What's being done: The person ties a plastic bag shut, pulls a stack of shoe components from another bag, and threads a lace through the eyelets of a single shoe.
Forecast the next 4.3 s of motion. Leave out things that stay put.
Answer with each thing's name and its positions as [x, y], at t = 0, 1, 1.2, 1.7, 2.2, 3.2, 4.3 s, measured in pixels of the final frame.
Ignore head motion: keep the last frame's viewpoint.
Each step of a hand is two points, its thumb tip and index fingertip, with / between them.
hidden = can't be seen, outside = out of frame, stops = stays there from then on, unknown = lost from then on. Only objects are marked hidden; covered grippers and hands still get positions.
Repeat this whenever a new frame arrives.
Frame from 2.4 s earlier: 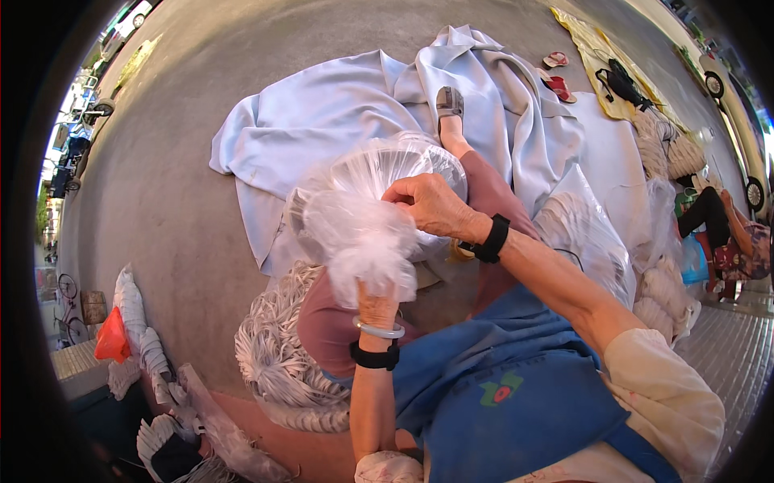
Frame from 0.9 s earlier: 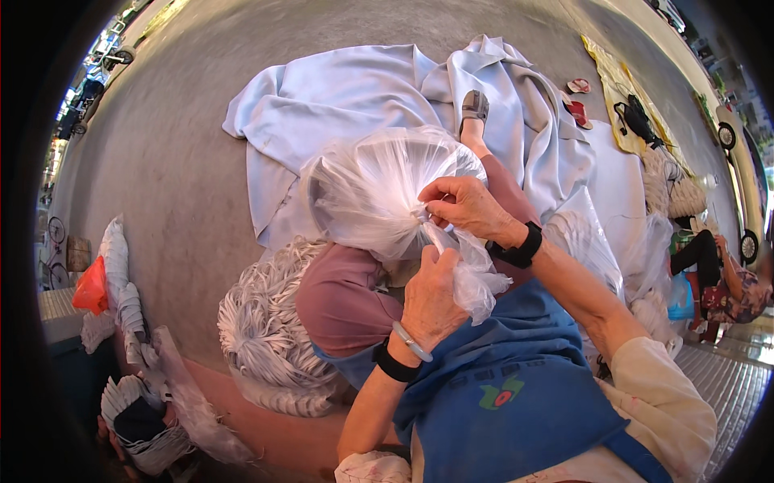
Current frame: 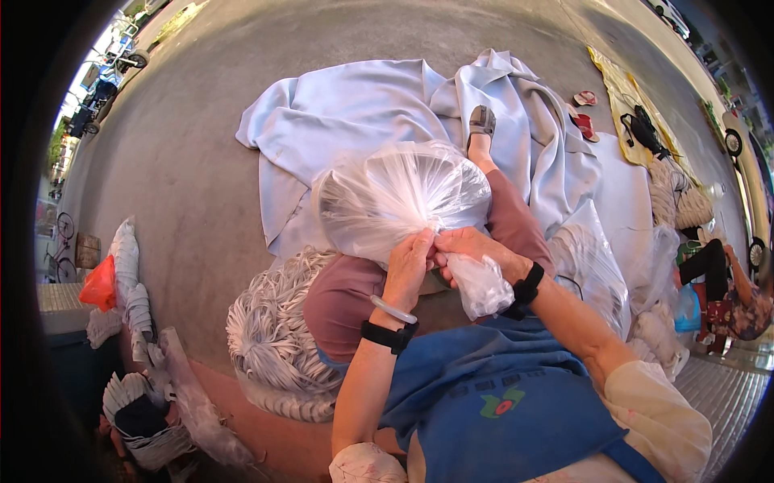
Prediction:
clear plastic bag of shoe uppers: [403, 203] [396, 206] [388, 213] [387, 209] [393, 208] [395, 199] [403, 198]
left hand: [426, 230]/[438, 242] [439, 233]/[435, 223] [434, 235]/[430, 227] [424, 226]/[428, 225] [423, 225]/[421, 229] [416, 216]/[418, 224] [398, 221]/[406, 238]
right hand: [439, 239]/[437, 258] [446, 219]/[445, 214] [439, 223]/[437, 217] [435, 221]/[433, 215] [431, 227]/[431, 221] [424, 219]/[418, 202] [419, 220]/[420, 207]

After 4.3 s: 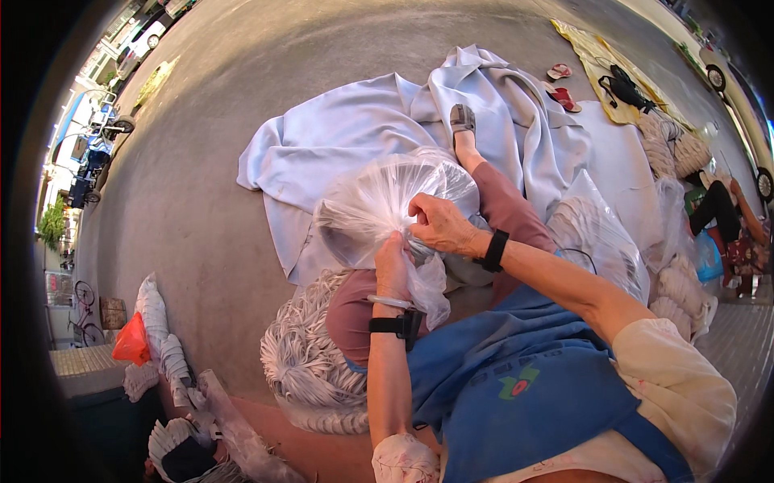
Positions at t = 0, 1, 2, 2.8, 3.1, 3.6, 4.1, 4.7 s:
clear plastic bag of shoe uppers: [397, 210] [383, 227] [391, 219] [389, 214] [397, 188] [345, 204] [356, 214] [356, 216]
left hand: [396, 232]/[407, 246] [404, 229]/[415, 238] [468, 282]/[478, 292] [400, 248]/[384, 235] [383, 263]/[376, 259] [339, 276]/[343, 276] [304, 284]/[312, 274] [316, 274]/[328, 263]
right hand: [414, 227]/[413, 216] [419, 227]/[412, 222] [416, 236]/[424, 243] [430, 210]/[423, 209] [426, 144]/[420, 147] [350, 143]/[345, 153] [349, 190]/[345, 193] [362, 263]/[363, 269]

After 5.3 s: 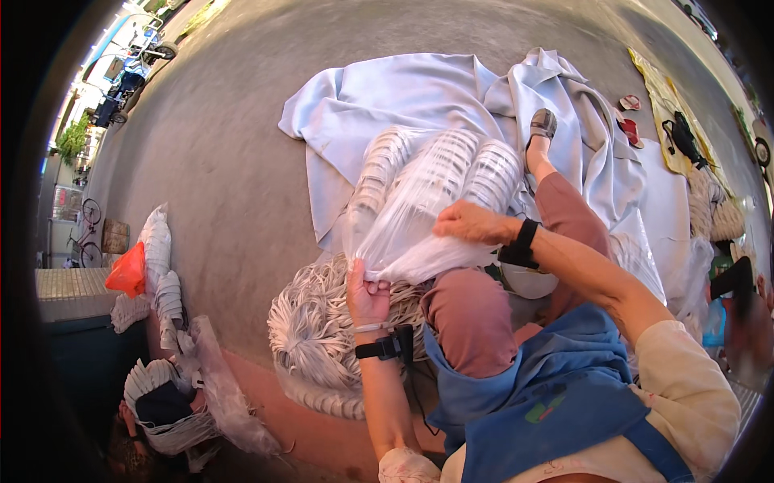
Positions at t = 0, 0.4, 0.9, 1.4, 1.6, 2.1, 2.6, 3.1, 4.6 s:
clear plastic bag of shoe uppers: [429, 199] [428, 201] [427, 201] [420, 213] [427, 215] [423, 209] [408, 216] [427, 205] [439, 186]
left hand: [357, 259]/[366, 253] [303, 279]/[309, 280] [410, 257]/[387, 237] [337, 318]/[339, 307] [310, 350]/[319, 354] [299, 343]/[310, 350] [373, 288]/[370, 274] [384, 281]/[371, 268] [431, 231]/[424, 220]
right hand: [439, 234]/[445, 239] [515, 175]/[516, 180] [443, 243]/[429, 224] [486, 188]/[487, 191] [524, 167]/[526, 166] [440, 236]/[431, 224] [397, 143]/[395, 128] [442, 253]/[448, 250] [463, 200]/[461, 191]

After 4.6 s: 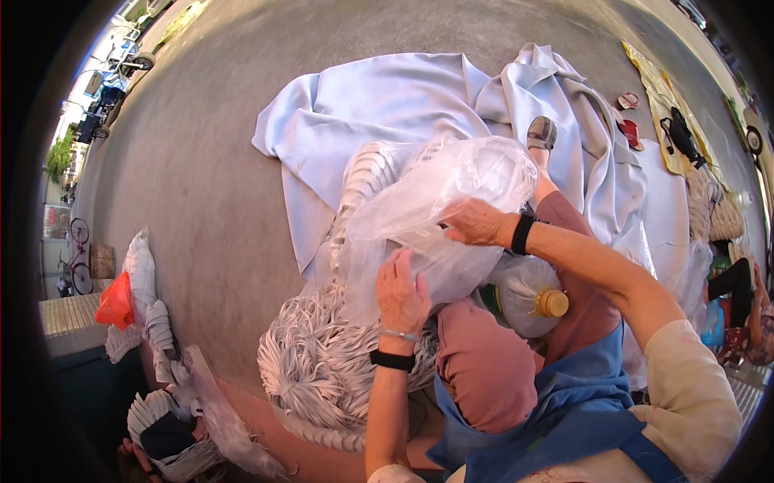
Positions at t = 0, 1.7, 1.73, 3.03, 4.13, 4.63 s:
clear plastic bag of shoe uppers: [426, 217] [415, 203] [415, 202] [409, 209] [408, 207] [400, 203]
stack of white shoe uppers: hidden [424, 220] [423, 221] [423, 227] [423, 220] [436, 249]
right hand: [455, 230]/[452, 220] [440, 213]/[440, 208] [440, 213]/[440, 208] [433, 173]/[429, 178] [441, 196]/[434, 191] [451, 189]/[441, 177]

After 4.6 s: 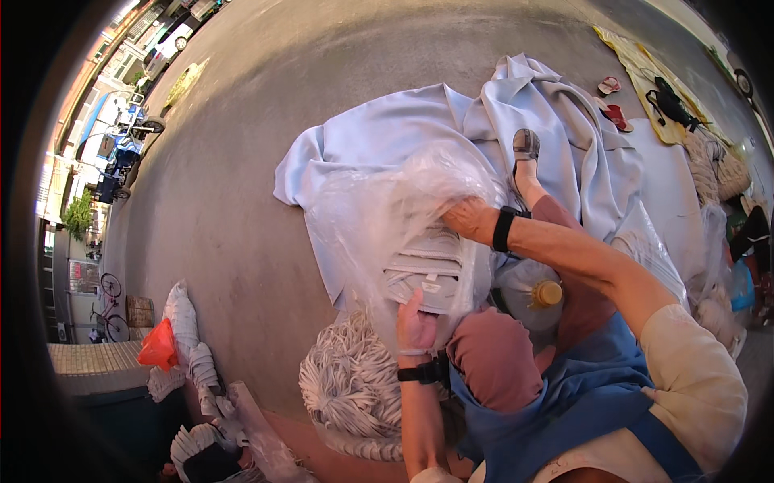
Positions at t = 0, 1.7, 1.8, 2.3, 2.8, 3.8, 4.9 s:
clear plastic bag of shoe uppers: [405, 229] [434, 230] stops
stack of white shoe uppers: [429, 260] [762, 330] [748, 261] [744, 249] [668, 272] [572, 321] [577, 311]
single white shoe upper: hidden hidden hidden hidden hidden [662, 271] [598, 245]
left hand: [420, 291]/[420, 276] [646, 437]/[685, 410] [684, 382]/[712, 323] [694, 328]/[705, 297] [608, 335]/[600, 287] [495, 337]/[486, 311] [551, 400]/[507, 345]

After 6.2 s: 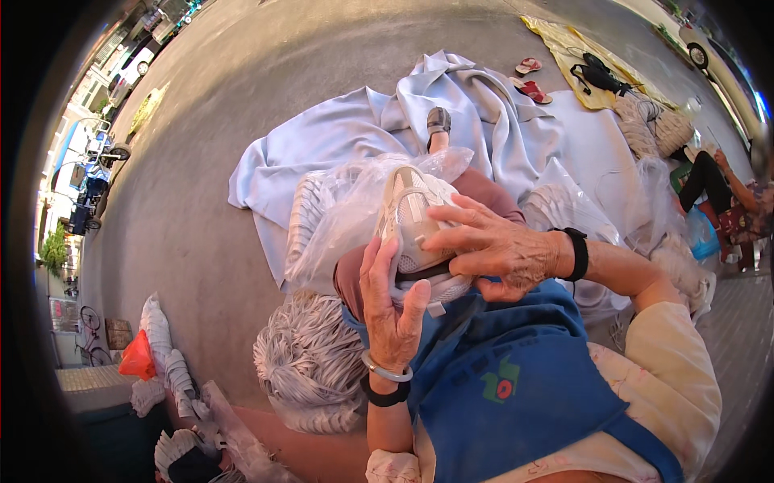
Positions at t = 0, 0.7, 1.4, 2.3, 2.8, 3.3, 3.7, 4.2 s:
stack of white shoe uppers: [421, 235] [424, 248] [399, 240] [450, 245] [440, 242] [425, 242] [421, 244] [426, 247]
left hand: [423, 285]/[386, 244] [370, 280]/[366, 244] [318, 268]/[329, 249] [423, 284]/[416, 231] [450, 288]/[424, 244] [454, 289]/[434, 243] [453, 294]/[435, 255] [292, 354]/[283, 348]
right hand: [492, 285]/[471, 275] [471, 248]/[469, 237] [458, 255]/[457, 253] [466, 279]/[461, 208] [449, 296]/[439, 229] [454, 278]/[449, 232] [453, 286]/[446, 245] [456, 294]/[453, 243]

